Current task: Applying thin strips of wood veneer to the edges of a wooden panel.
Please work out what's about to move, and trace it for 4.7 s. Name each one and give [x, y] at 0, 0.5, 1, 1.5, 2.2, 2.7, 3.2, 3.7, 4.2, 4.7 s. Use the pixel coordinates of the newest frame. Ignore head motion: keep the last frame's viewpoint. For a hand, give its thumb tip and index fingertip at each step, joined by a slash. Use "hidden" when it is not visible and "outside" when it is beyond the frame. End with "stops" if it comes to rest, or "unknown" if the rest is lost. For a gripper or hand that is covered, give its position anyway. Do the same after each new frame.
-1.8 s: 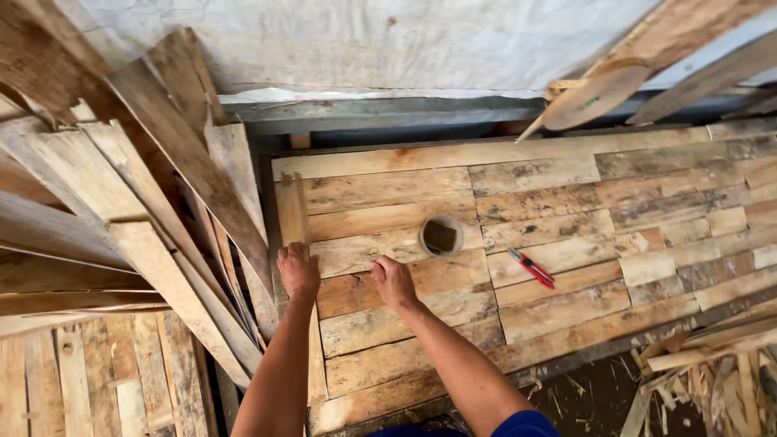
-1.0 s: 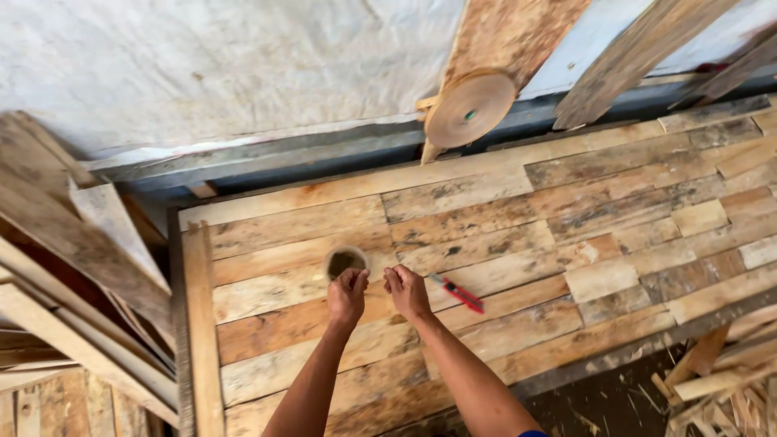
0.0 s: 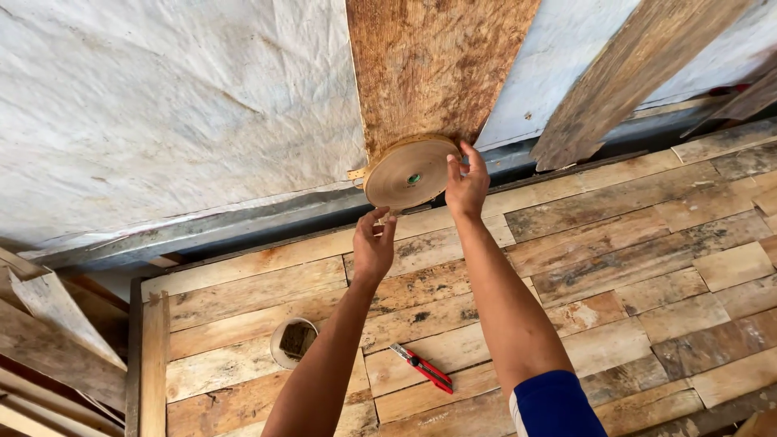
long curly length of veneer tape: [381, 218] [368, 221] [335, 237] [359, 213] [324, 242] [346, 236] [377, 244] [372, 243] stops
left hand: [393, 217]/[387, 209] [401, 226]/[384, 215] [362, 224]/[366, 219] [388, 222]/[384, 216] [362, 234]/[369, 229] [349, 247]/[346, 254] [368, 186]/[359, 173] [365, 191]/[358, 187] [360, 191]/[358, 188] [360, 195]/[358, 195]
right hand: [449, 154]/[461, 141] [412, 222]/[407, 220] [442, 157]/[453, 135] [408, 219]/[410, 215] [434, 148]/[439, 139] [393, 260]/[394, 247] [381, 243]/[377, 229] [367, 182]/[370, 180] [361, 179]/[362, 185] [362, 177]/[363, 183]

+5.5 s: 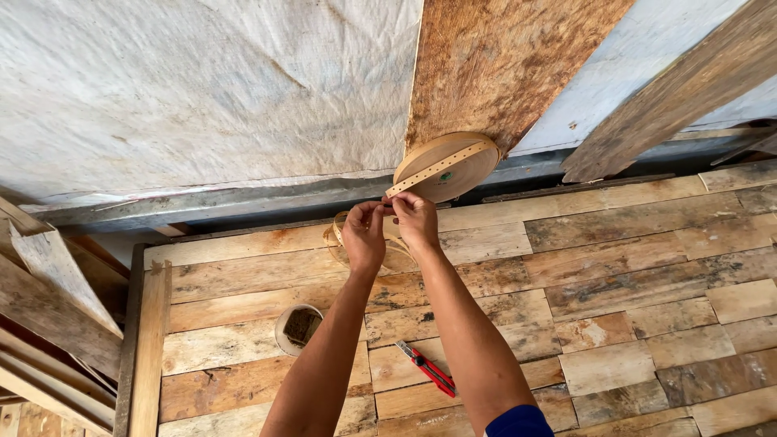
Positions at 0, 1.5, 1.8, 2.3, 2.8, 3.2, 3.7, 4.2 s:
large roll of brown veneer tape: [446, 170] [442, 186] stops
long curly length of veneer tape: [393, 252] [396, 248] [391, 249] [370, 285] [371, 313] [383, 308] [388, 316] [396, 307]
left hand: [379, 206]/[381, 206] [400, 301]/[398, 292] [404, 333]/[398, 322] [351, 411]/[348, 416] outside [294, 420]/[306, 420] [320, 403]/[325, 402] [310, 390]/[309, 401]
right hand: [395, 196]/[387, 196] [406, 294]/[399, 296] [414, 303]/[413, 306] [420, 304]/[417, 302] [379, 334]/[387, 319] [372, 331]/[386, 323] [329, 392]/[318, 375] [362, 353]/[364, 352]

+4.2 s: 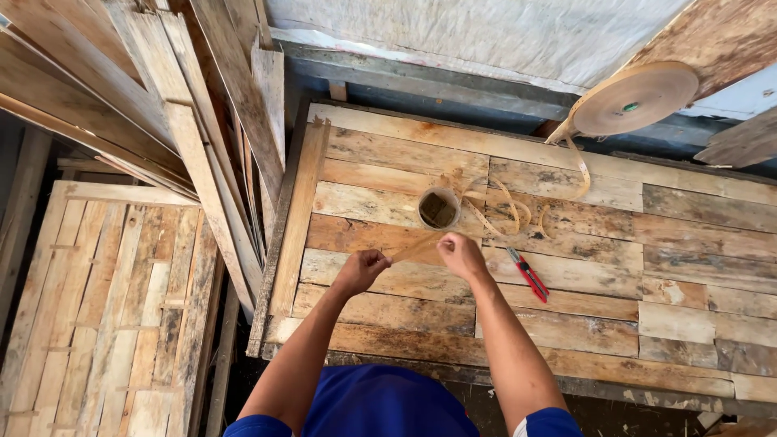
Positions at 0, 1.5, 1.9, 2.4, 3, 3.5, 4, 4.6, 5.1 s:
long curly length of veneer tape: [482, 216] [476, 220] [474, 218] [475, 219] [475, 204] [469, 201] [476, 194] [492, 202] [478, 206]
left hand: [391, 260]/[383, 270] [405, 268]/[401, 269] [403, 263]/[401, 265] [410, 277]/[416, 271] [420, 252]/[424, 254] [423, 223]/[427, 226] [427, 227]/[424, 232] [425, 229]/[425, 231] [426, 224]/[431, 221]
right hand: [435, 248]/[435, 248] [407, 268]/[412, 269] [407, 261]/[409, 265] [434, 239]/[432, 231] [457, 205]/[464, 196] [454, 214]/[446, 221] [444, 210]/[445, 214] [477, 205]/[478, 209] [469, 212]/[501, 202]

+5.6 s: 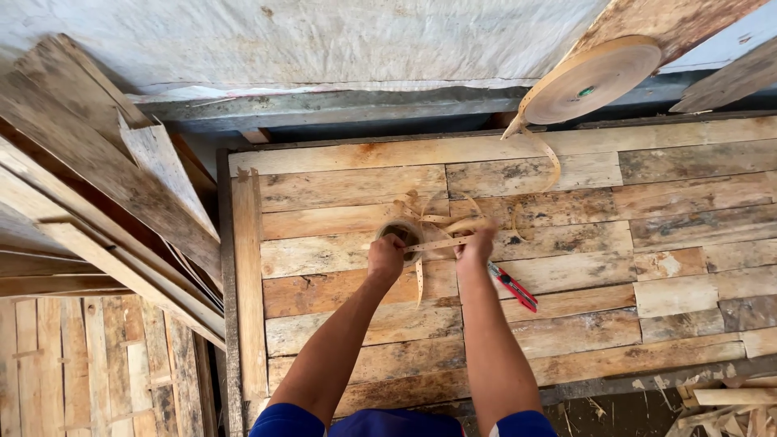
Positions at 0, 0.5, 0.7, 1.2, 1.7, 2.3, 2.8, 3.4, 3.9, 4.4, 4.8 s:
long curly length of veneer tape: [447, 227] [441, 222] [440, 223] [436, 221] [436, 220] [429, 226] [417, 227] [443, 224] [455, 225] [453, 227] [453, 235]
left hand: [402, 248]/[402, 246] [403, 248]/[403, 243] [400, 247]/[401, 242] [403, 248]/[398, 243] [402, 249]/[396, 241] [401, 257]/[392, 253] [366, 309]/[365, 298] [330, 358]/[329, 351] [326, 364]/[324, 363] [323, 366]/[324, 363] [316, 369]/[317, 367]
right hand: [487, 214]/[469, 221] [414, 235]/[419, 242] [417, 235]/[420, 238] [406, 247]/[415, 241] [404, 246]/[413, 235] [403, 243]/[415, 244] [403, 245]/[413, 243] [410, 239]/[421, 244] [420, 234]/[426, 241] [430, 233]/[438, 239] [433, 237]/[436, 241]

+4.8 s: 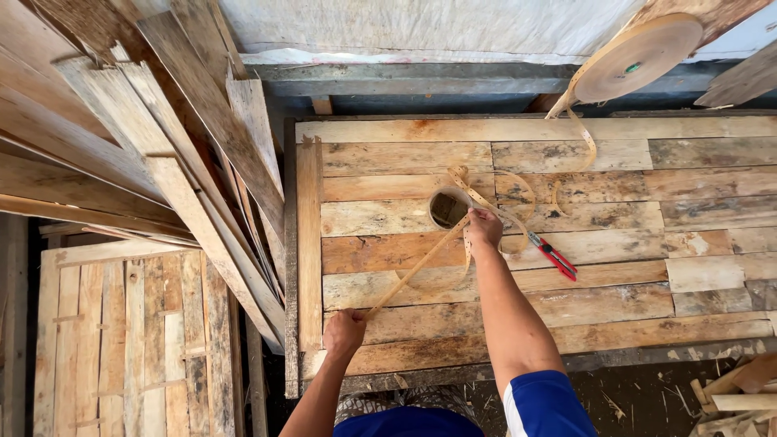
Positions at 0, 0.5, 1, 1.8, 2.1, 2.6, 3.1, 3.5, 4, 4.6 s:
long curly length of veneer tape: [489, 204] [510, 198] stops
short straight strip of veneer tape: [416, 267] [409, 245] [403, 235] [348, 268] [338, 274] [341, 279] stops
left hand: [361, 320]/[361, 320] [362, 299]/[359, 302] [366, 303]/[365, 305] [338, 347]/[339, 351] [336, 356]/[337, 360] [339, 356]/[341, 359] [342, 353]/[344, 353] [344, 353]/[345, 354] [347, 355]/[343, 365] [332, 251]/[331, 239]
right hand: [470, 207]/[472, 210] [462, 190]/[463, 188] [442, 162]/[442, 161] [356, 182]/[359, 182] [337, 194]/[339, 194] [337, 198]/[340, 197] [339, 196]/[342, 195] [338, 195]/[341, 196] [339, 196]/[351, 191] [347, 191]/[353, 188]

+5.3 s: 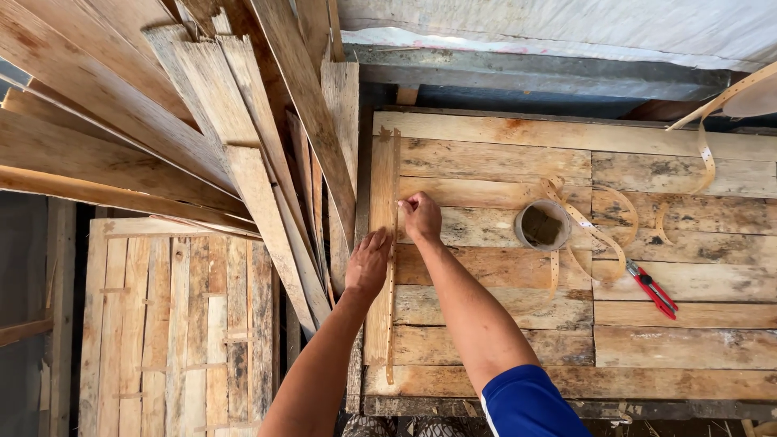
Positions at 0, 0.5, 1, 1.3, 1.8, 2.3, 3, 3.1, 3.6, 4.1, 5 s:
right hand: [399, 203]/[407, 206] [394, 203]/[410, 209] [397, 202]/[408, 207] [396, 207]/[407, 217] [390, 213]/[410, 219] [390, 218]/[410, 218] [398, 222]/[408, 216] [398, 218]/[407, 215] [411, 206]/[413, 213] [393, 228]/[408, 217] [399, 229]/[407, 229]

